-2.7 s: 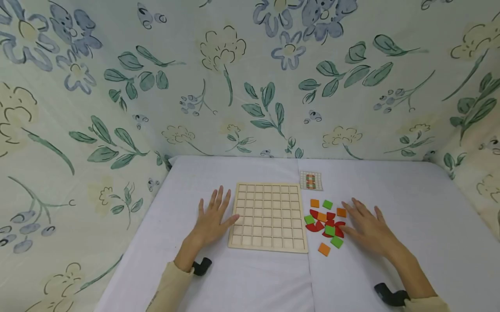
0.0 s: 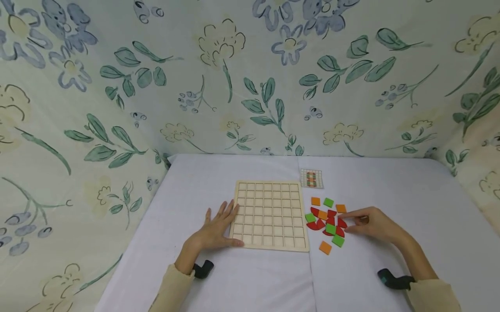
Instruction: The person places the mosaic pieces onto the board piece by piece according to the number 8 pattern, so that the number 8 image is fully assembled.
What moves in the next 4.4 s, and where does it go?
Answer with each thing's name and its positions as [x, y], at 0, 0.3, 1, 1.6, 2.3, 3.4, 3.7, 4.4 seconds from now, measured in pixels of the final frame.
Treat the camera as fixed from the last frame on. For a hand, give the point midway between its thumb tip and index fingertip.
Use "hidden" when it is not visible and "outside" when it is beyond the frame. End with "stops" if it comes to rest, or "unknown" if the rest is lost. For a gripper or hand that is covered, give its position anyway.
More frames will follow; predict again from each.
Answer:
red quarter-circle mosaic piece: [341, 223] [342, 222] [340, 219] [312, 200] [281, 193] [277, 193] stops
right hand: [347, 225] [346, 224] [346, 221] [318, 201] [285, 195] [282, 194] [282, 195] [323, 198]

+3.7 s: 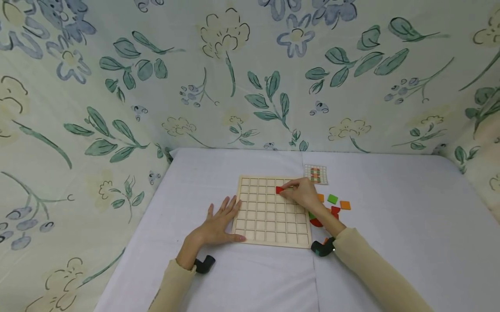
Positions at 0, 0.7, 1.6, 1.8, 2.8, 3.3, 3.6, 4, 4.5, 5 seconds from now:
orange square mosaic piece: [345, 205] hidden [345, 205] [344, 205] [313, 194] [286, 191] [275, 191] [275, 190] stops
right hand: [285, 192] [327, 196] [355, 206] [355, 206] [322, 197] [292, 193] [282, 191] [280, 191] [278, 190] [276, 190]

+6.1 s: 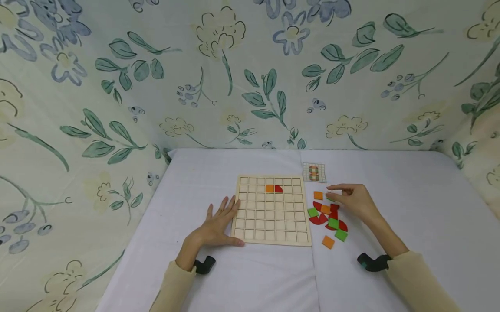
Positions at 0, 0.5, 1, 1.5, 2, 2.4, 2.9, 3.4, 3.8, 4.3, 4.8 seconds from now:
green square mosaic piece: [330, 196] [330, 196] [330, 196] [331, 196] [333, 197] [331, 195] [311, 194] [286, 197] [282, 197] stops
right hand: [332, 193] [341, 205] [342, 207] [342, 199] [344, 198] [341, 196] [320, 195] [293, 198] [289, 198] stops

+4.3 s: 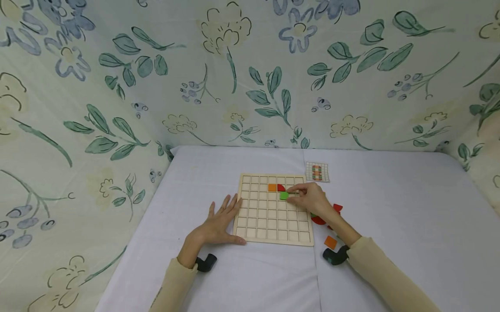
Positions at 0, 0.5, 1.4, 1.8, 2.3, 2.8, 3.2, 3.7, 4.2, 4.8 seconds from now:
right hand: [291, 197] [288, 197] [314, 199] [341, 207] [348, 215] [348, 214] [342, 208] [340, 208] [342, 207] [345, 208]

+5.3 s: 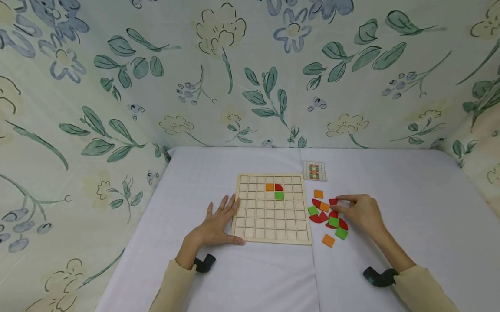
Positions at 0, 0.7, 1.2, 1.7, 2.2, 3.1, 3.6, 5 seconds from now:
red quarter-circle mosaic piece: [333, 202] [318, 199] [286, 204] [283, 205] stops
right hand: [341, 204] [325, 201] [291, 206] [287, 206] [286, 206] [287, 203] [324, 205] [331, 199]

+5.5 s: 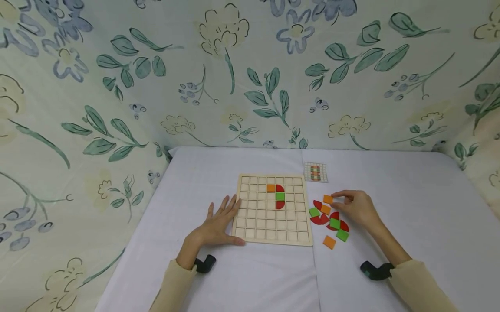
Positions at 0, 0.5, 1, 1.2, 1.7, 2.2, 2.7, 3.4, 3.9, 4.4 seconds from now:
orange square mosaic piece: [328, 199] [327, 198] [295, 198] [284, 200] [276, 205] [273, 204] stops
right hand: [337, 201] [336, 199] [302, 200] [290, 202] [282, 206] [279, 206] [277, 206] [302, 205] [329, 208] [342, 213]

